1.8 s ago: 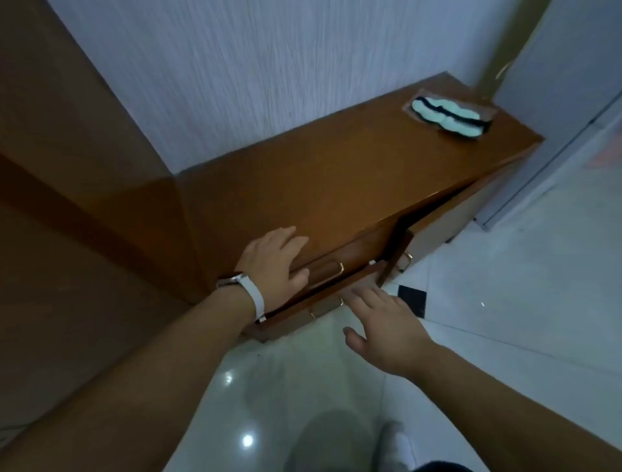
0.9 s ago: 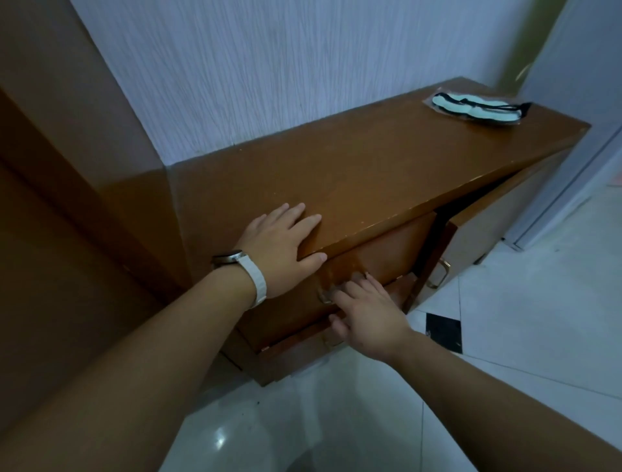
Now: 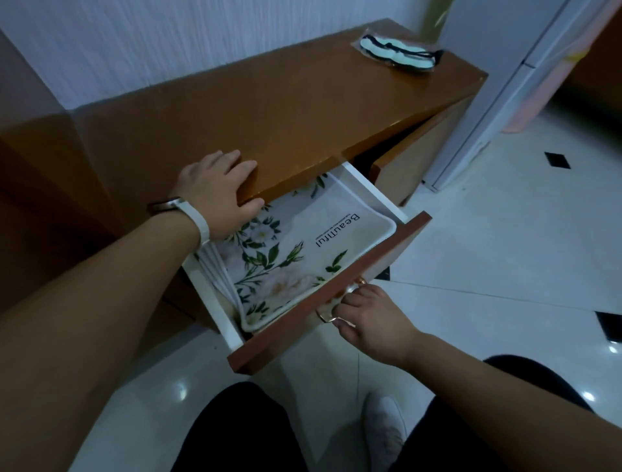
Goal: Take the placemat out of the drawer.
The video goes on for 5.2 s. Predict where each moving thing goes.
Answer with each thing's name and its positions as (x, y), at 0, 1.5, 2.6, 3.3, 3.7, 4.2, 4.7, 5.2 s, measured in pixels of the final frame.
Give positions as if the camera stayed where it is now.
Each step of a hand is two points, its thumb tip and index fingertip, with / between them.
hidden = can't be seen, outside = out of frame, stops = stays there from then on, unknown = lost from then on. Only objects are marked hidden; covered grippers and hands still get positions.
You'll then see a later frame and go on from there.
white floral "Beautiful" placemat: (296, 248) (296, 248) (296, 248) (302, 257) (300, 263) stops
stack of floral placemats: (222, 277) (222, 277) hidden (300, 271) (298, 276) stops
left hand: (263, 195)/(253, 157) (265, 197)/(250, 162) (296, 250)/(290, 224) (284, 289)/(239, 295) (286, 282)/(231, 299) (283, 289)/(226, 308) (287, 285)/(235, 300) (295, 286)/(228, 298)
right hand: (337, 322)/(341, 321) (373, 212)/(369, 201) (381, 228)/(383, 221) (341, 252)/(369, 233) (331, 258)/(359, 234) (325, 252)/(355, 231) (326, 246)/(362, 232) (333, 253)/(366, 238)

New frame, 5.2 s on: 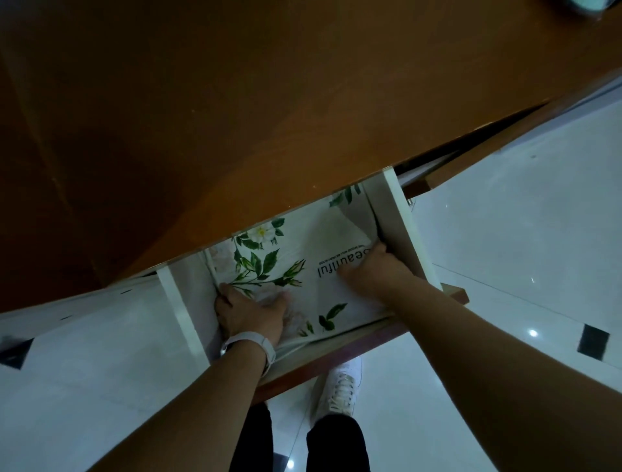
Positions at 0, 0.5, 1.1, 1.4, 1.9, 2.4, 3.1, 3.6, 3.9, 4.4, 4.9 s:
white floral "Beautiful" placemat: (296, 268) (300, 269) (299, 271) (298, 270) (299, 268) (312, 271) (327, 279) (324, 278) (321, 276) (290, 304) (280, 308)
stack of floral placemats: (294, 274) (298, 275) (296, 278) (295, 276) (296, 274) (308, 276) (318, 287) (317, 286) (317, 284) (287, 310) (277, 315)
left hand: (289, 290)/(219, 281) (291, 294)/(223, 282) (291, 293)/(224, 283) (291, 294)/(224, 283) (289, 296)/(224, 282) (286, 292)/(222, 284) (278, 276)/(248, 297) (271, 277)/(224, 294) (264, 288)/(231, 293) (217, 293)/(189, 302) (212, 305)/(180, 315)
right hand: (338, 265)/(382, 245) (336, 280)/(387, 252) (331, 266)/(389, 244) (333, 261)/(389, 247) (336, 255)/(384, 250) (367, 262)/(370, 245) (399, 264)/(405, 244) (397, 266)/(403, 250) (399, 264)/(404, 248) (359, 282)/(378, 273) (340, 277)/(354, 289)

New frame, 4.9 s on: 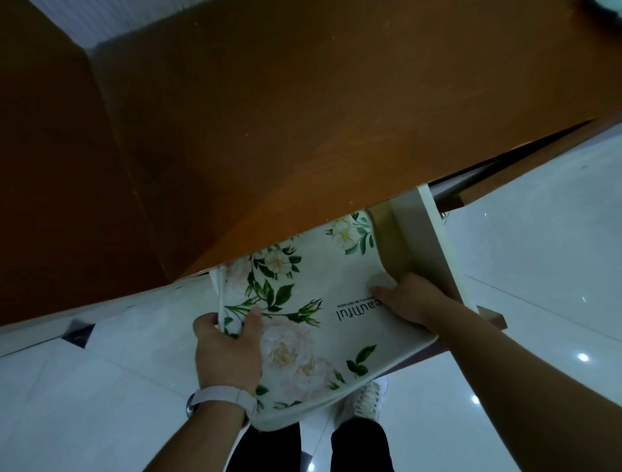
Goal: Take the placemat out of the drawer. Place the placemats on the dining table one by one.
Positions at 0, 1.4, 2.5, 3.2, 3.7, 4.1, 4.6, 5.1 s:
white floral "Beautiful" placemat: (313, 311) outside hidden hidden hidden hidden hidden hidden
stack of floral placemats: (310, 317) outside hidden hidden hidden hidden hidden hidden
left hand: (254, 304)/(226, 311) outside unknown
right hand: (371, 286)/(384, 298) outside unknown

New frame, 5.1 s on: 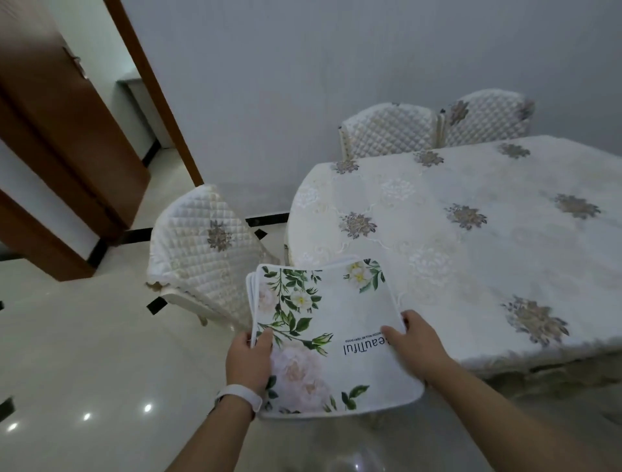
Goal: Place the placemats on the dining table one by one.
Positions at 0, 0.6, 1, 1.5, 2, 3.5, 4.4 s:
white floral "Beautiful" placemat: (332, 338) (364, 257) (373, 259) (373, 263) (378, 265) (581, 449) outside
stack of floral placemats: (328, 339) (366, 268) (374, 270) (371, 259) stops
left hand: (268, 330)/(269, 340) (318, 228)/(318, 235) (327, 232)/(324, 230) (333, 240)/(330, 238) (333, 248)/(334, 249) (514, 384)/(521, 381) outside
right hand: (384, 325)/(393, 322) (405, 252)/(414, 256) (419, 269)/(425, 269) (419, 278)/(423, 279) (419, 275)/(422, 273) outside outside

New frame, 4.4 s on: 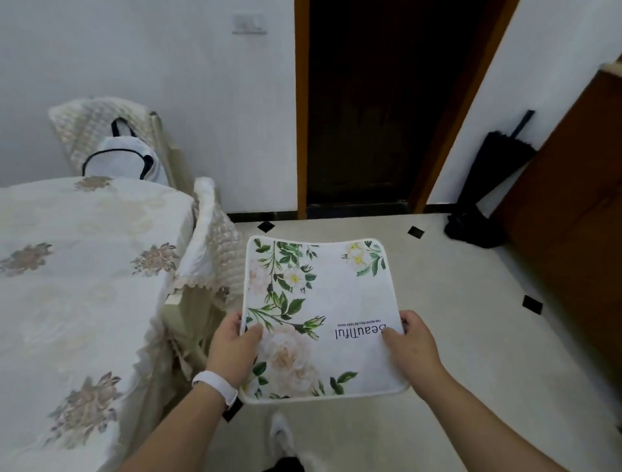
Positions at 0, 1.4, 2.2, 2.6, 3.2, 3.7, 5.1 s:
white floral "Beautiful" placemat: (321, 316) (167, 184) (100, 240) (105, 253) (114, 262) stops
left hand: (258, 325)/(260, 321) (131, 198)/(127, 197) (75, 270)/(71, 271) (86, 282)/(81, 285) (84, 296)/(61, 310) (72, 266)/(46, 268) (120, 260)/(96, 264)
right hand: (389, 331)/(388, 322) (207, 161)/(202, 157) (127, 200)/(124, 199) (128, 216)/(126, 214) (137, 218)/(131, 217) (75, 256)/(59, 260) (121, 254)/(103, 252)

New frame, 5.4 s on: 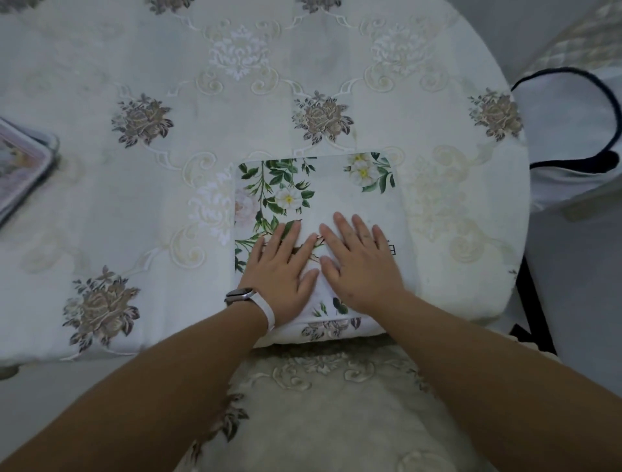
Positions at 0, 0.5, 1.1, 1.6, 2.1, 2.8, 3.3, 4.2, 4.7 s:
left hand: (312, 264)/(309, 228) (292, 280)/(269, 246) (284, 287)/(275, 248) (238, 309)/(222, 273) (159, 401)/(148, 373) outside outside outside outside
right hand: (326, 255)/(328, 220) (347, 261)/(377, 229) (325, 278)/(335, 238) (406, 274)/(415, 245) (392, 290)/(386, 260) (165, 445)/(163, 386) outside outside outside

